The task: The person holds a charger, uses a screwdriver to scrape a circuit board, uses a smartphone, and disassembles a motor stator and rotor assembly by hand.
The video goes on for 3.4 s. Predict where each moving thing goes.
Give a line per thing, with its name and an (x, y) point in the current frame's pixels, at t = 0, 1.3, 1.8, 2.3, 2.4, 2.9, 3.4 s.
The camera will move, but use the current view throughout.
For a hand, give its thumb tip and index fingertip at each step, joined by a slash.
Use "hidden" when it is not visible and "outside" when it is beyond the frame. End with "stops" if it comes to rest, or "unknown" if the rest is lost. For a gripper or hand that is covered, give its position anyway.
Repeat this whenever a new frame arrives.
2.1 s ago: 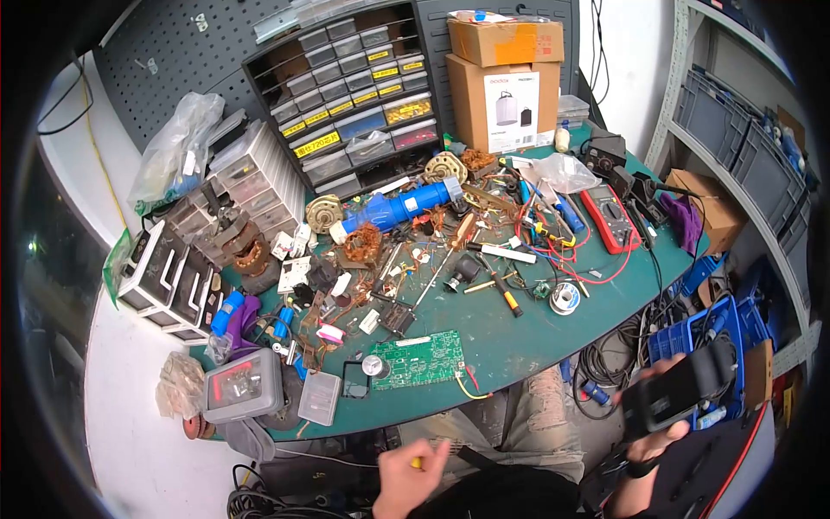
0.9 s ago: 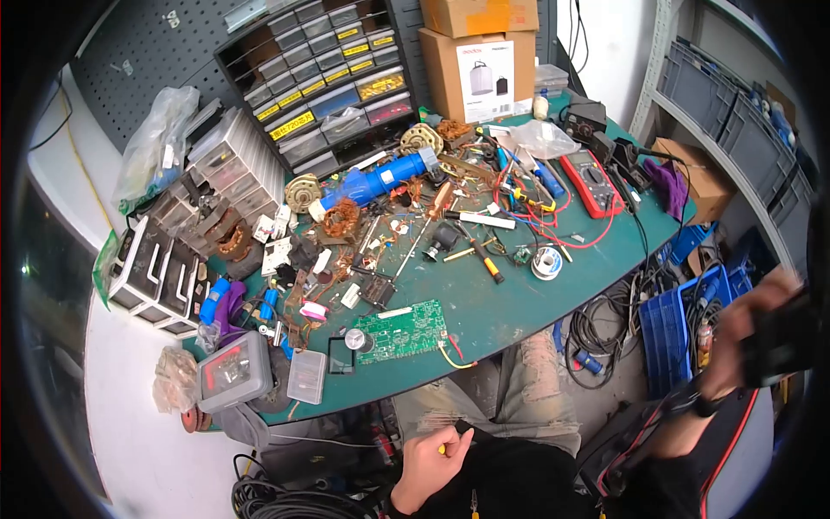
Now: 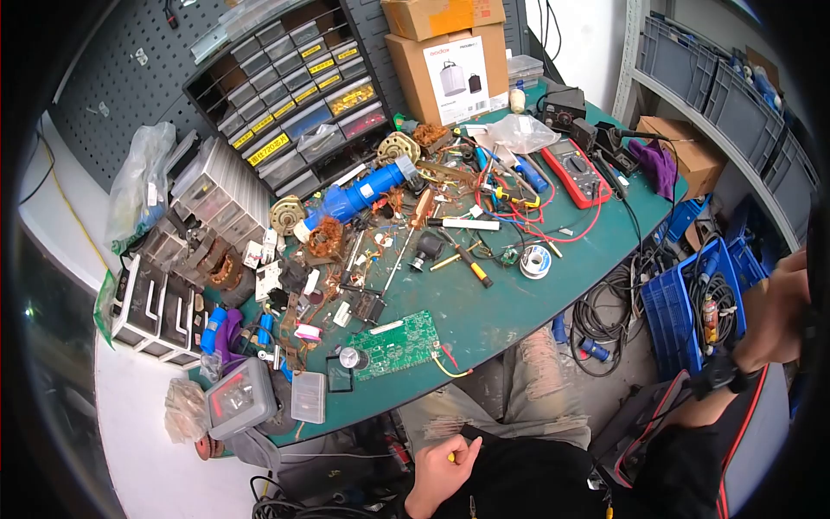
black battery charger: hidden (669, 379) (786, 349) (713, 359) (710, 358) (692, 357) (689, 355)

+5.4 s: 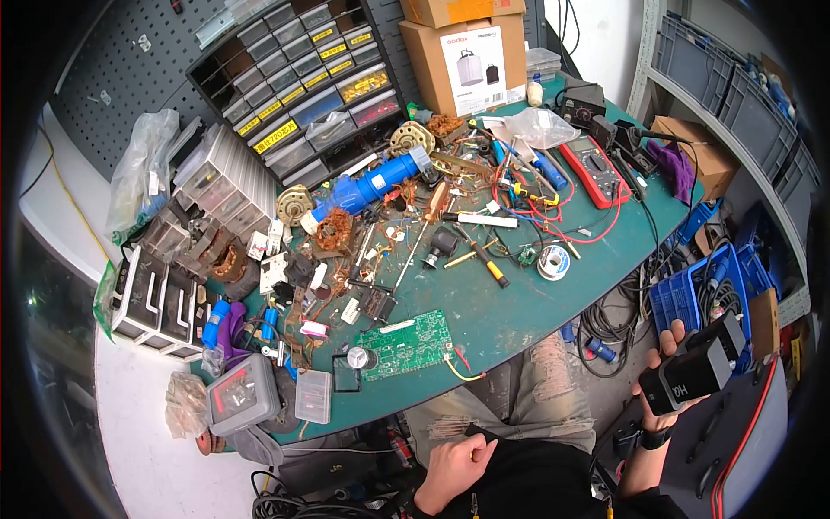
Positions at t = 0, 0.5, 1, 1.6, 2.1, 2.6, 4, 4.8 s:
right hand: (707, 362)/(678, 325) (704, 357)/(677, 331) (708, 375)/(679, 334) (706, 385)/(675, 323) stops

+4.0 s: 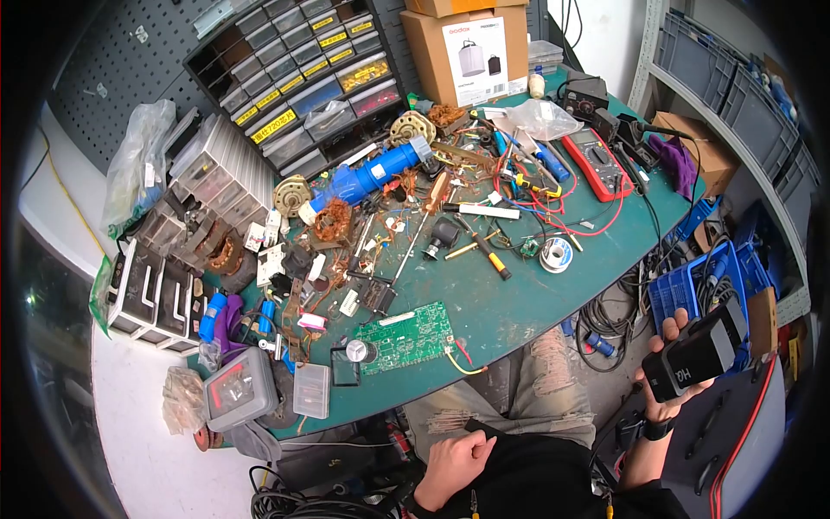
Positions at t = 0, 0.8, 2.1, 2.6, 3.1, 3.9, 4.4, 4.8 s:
black battery charger: (694, 353) (689, 352) (731, 313) (706, 290) (705, 274) (701, 266) (675, 174) (678, 179)
left hand: (496, 440)/(473, 453) (494, 440)/(472, 453) (504, 431)/(480, 443) (508, 432)/(484, 445) (506, 431)/(483, 444) (506, 430)/(482, 444) (493, 435)/(474, 451) (514, 426)/(492, 442)
right hand: (707, 380)/(679, 308) (705, 379)/(675, 312) (743, 340)/(726, 301) (702, 318)/(705, 288) (697, 295)/(708, 274) (690, 282)/(710, 262) (667, 187)/(686, 185) (668, 190)/(685, 190)

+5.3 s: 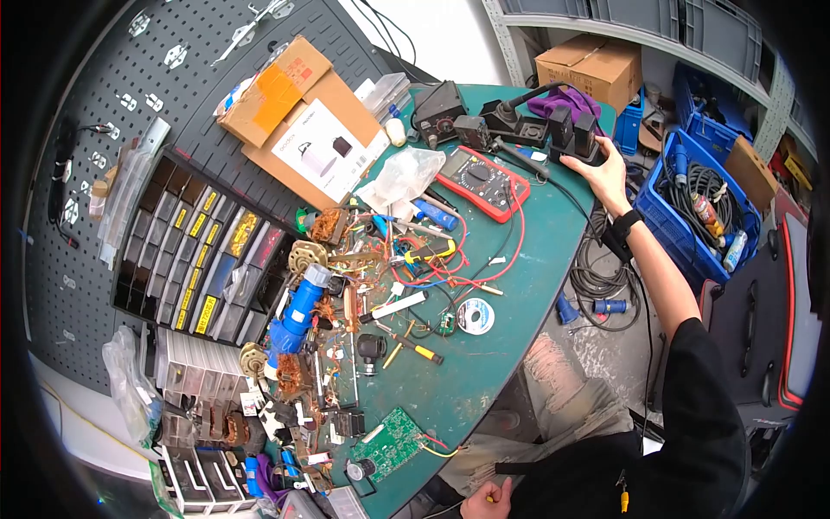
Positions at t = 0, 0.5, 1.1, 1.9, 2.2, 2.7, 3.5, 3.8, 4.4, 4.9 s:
small yellow tool: (490, 500) (490, 499) (489, 497) (474, 504) (467, 505) (461, 508) (459, 503) hidden hidden hidden
left hand: (510, 480)/(497, 499) (509, 481)/(495, 501) (507, 482)/(493, 499) (492, 489)/(480, 505) (483, 490)/(473, 506) (478, 493)/(467, 509) (473, 487)/(465, 503) (473, 481)/(468, 492) (483, 500)/(485, 507) (528, 506)/(513, 518)
right hand: (566, 160)/(589, 139) (571, 164)/(591, 138) (603, 254)/(605, 244) (526, 350)/(528, 326) (522, 356)/(520, 338) (524, 354)/(520, 340) (526, 356)/(521, 339) (525, 355)/(521, 343) (519, 342)/(508, 336) (500, 370)/(516, 341)

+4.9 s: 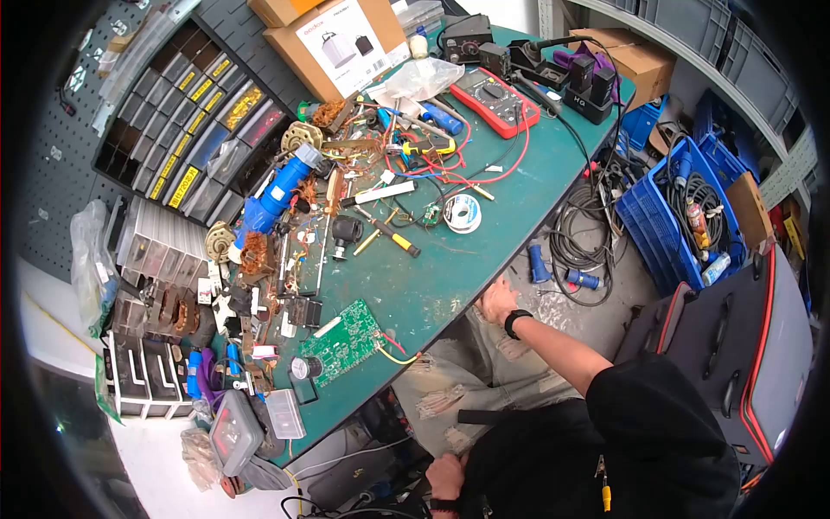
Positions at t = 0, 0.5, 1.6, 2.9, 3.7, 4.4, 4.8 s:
left hand: (471, 456)/(452, 466) (469, 467)/(457, 476) (463, 450)/(457, 460) (483, 415)/(477, 417) (481, 404)/(476, 405) (477, 402)/(477, 400) (461, 407)/(465, 403)
right hand: (468, 299)/(489, 274) (469, 303)/(495, 274) (467, 309)/(490, 280) (622, 366)/(631, 377) (629, 381)/(638, 397) (587, 396)/(601, 406) (568, 394)/(575, 397)

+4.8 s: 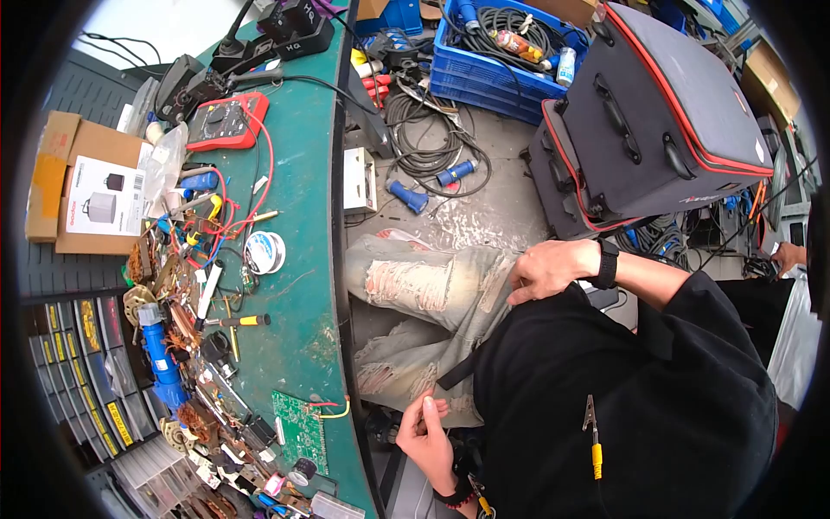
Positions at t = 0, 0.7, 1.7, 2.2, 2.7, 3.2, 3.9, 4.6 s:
green circuit board with capacitor: (300, 431) (300, 431) (300, 431) (300, 431) (300, 431) (298, 434) (286, 420) (288, 428)
solder wire spool: (265, 252) (265, 252) (265, 252) (265, 252) (264, 254) (261, 354) stops
left hand: (429, 400)/(431, 391) (384, 484)/(359, 485) outside (408, 437)/(418, 468) (381, 453)/(383, 467) (300, 478)/(278, 485) (306, 464)/(287, 471) (496, 305)/(499, 302)
right hand: (513, 301)/(524, 293) (377, 413)/(372, 397) (619, 174)/(601, 128) (421, 368)/(435, 353) (262, 286)/(230, 257) (250, 398)/(216, 374) (272, 416)/(258, 412) (264, 416)/(254, 413)

